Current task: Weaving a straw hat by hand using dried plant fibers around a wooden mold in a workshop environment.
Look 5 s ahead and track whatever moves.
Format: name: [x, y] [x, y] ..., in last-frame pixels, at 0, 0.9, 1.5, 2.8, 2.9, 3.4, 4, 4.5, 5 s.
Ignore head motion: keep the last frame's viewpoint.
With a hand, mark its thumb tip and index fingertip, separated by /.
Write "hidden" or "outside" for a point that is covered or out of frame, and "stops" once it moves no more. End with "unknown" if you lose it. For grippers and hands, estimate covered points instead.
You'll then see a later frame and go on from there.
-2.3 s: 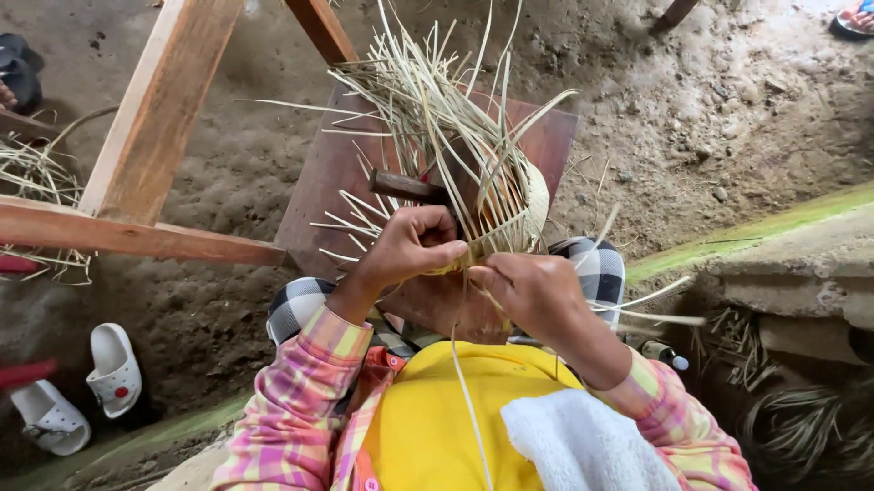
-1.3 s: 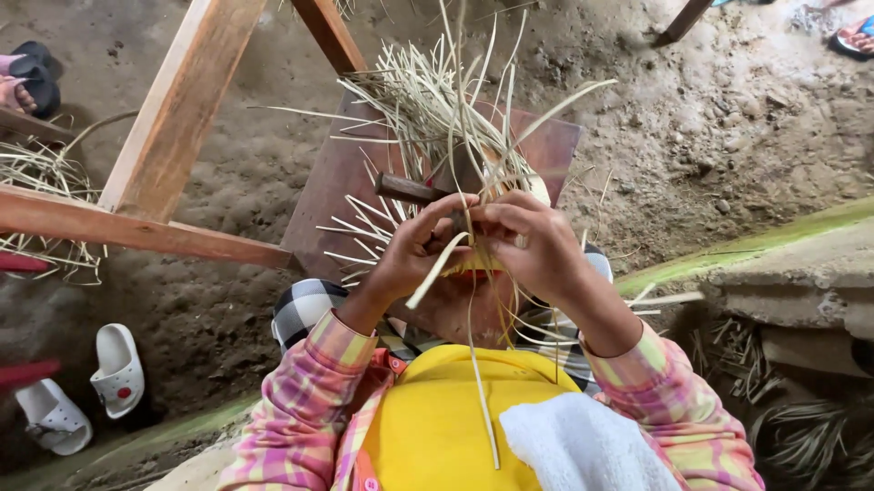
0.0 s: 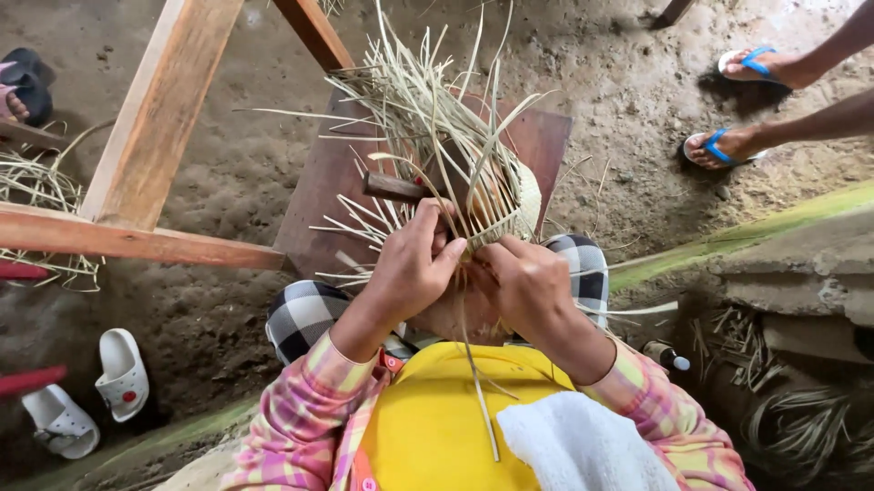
left hand: [464, 245]/[455, 213] [460, 249]/[462, 176] [462, 249]/[459, 165] [471, 242]/[480, 187] [468, 242]/[478, 187] [467, 246]/[457, 172] [475, 232]/[464, 165] [476, 239]/[468, 164] [482, 234]/[484, 144]
right hand: [468, 267]/[485, 265] [468, 221]/[465, 210] [463, 213]/[470, 214] [495, 227]/[493, 219] [491, 221]/[486, 206] [483, 223]/[484, 215] [490, 268]/[489, 260] [491, 229]/[504, 220] [480, 220]/[478, 204]

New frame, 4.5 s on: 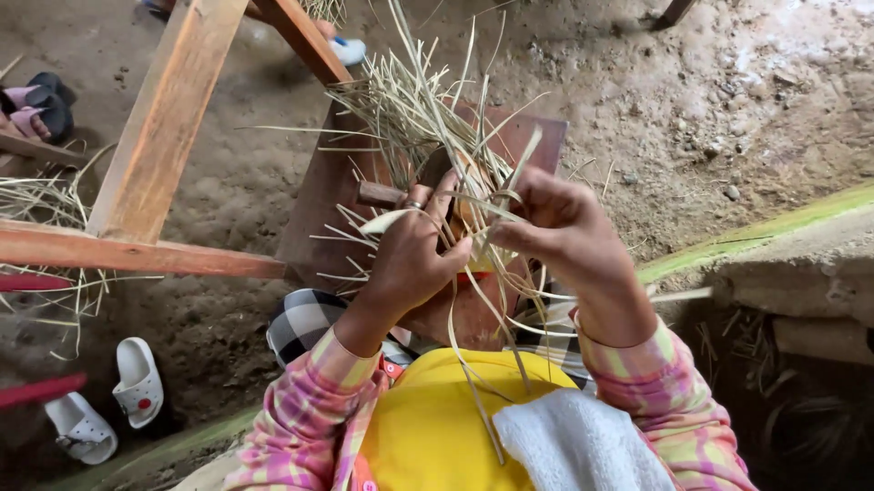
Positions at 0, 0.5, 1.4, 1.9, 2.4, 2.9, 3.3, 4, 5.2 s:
left hand: [467, 246]/[456, 173] [470, 241]/[468, 154] [477, 241]/[474, 147] [470, 239]/[481, 149] [486, 237]/[485, 152] [476, 232]/[467, 138] [473, 232]/[470, 138] [476, 230]/[469, 153] [477, 232]/[477, 158]
right hand: [476, 236]/[487, 227] [470, 228]/[468, 212] [491, 262]/[503, 262] [472, 228]/[475, 232] [469, 208]/[477, 204] [493, 284]/[505, 284] [485, 258]/[501, 256] [492, 197]/[492, 199] [497, 244]/[509, 247]

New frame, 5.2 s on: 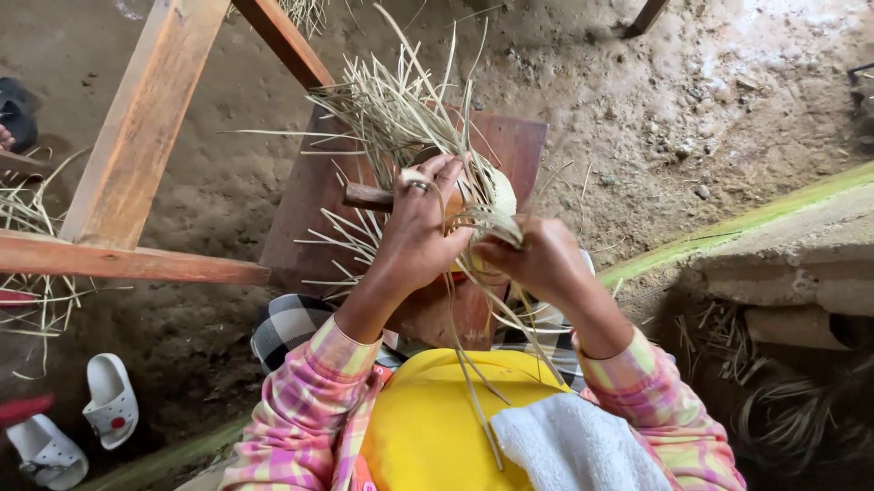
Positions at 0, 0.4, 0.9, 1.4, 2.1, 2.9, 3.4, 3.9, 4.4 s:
left hand: [465, 229]/[462, 156] [463, 231]/[463, 153] [471, 221]/[426, 133] [481, 216]/[488, 133] [474, 218]/[467, 140] stops
right hand: [484, 240]/[495, 244] [487, 239]/[480, 237] [489, 205]/[494, 181] [481, 212]/[480, 199] [500, 249]/[510, 242] [484, 246]/[492, 247] [485, 237]/[494, 236] [481, 230]/[484, 232] [484, 189]/[485, 190]

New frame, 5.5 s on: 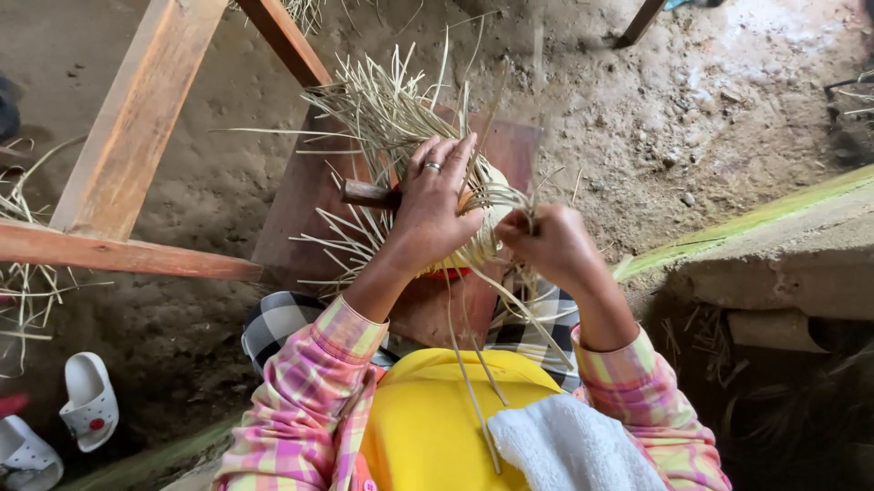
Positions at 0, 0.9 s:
left hand: [474, 217]/[472, 135] [476, 212]/[471, 116]
right hand: [501, 237]/[507, 242] [493, 184]/[495, 179]

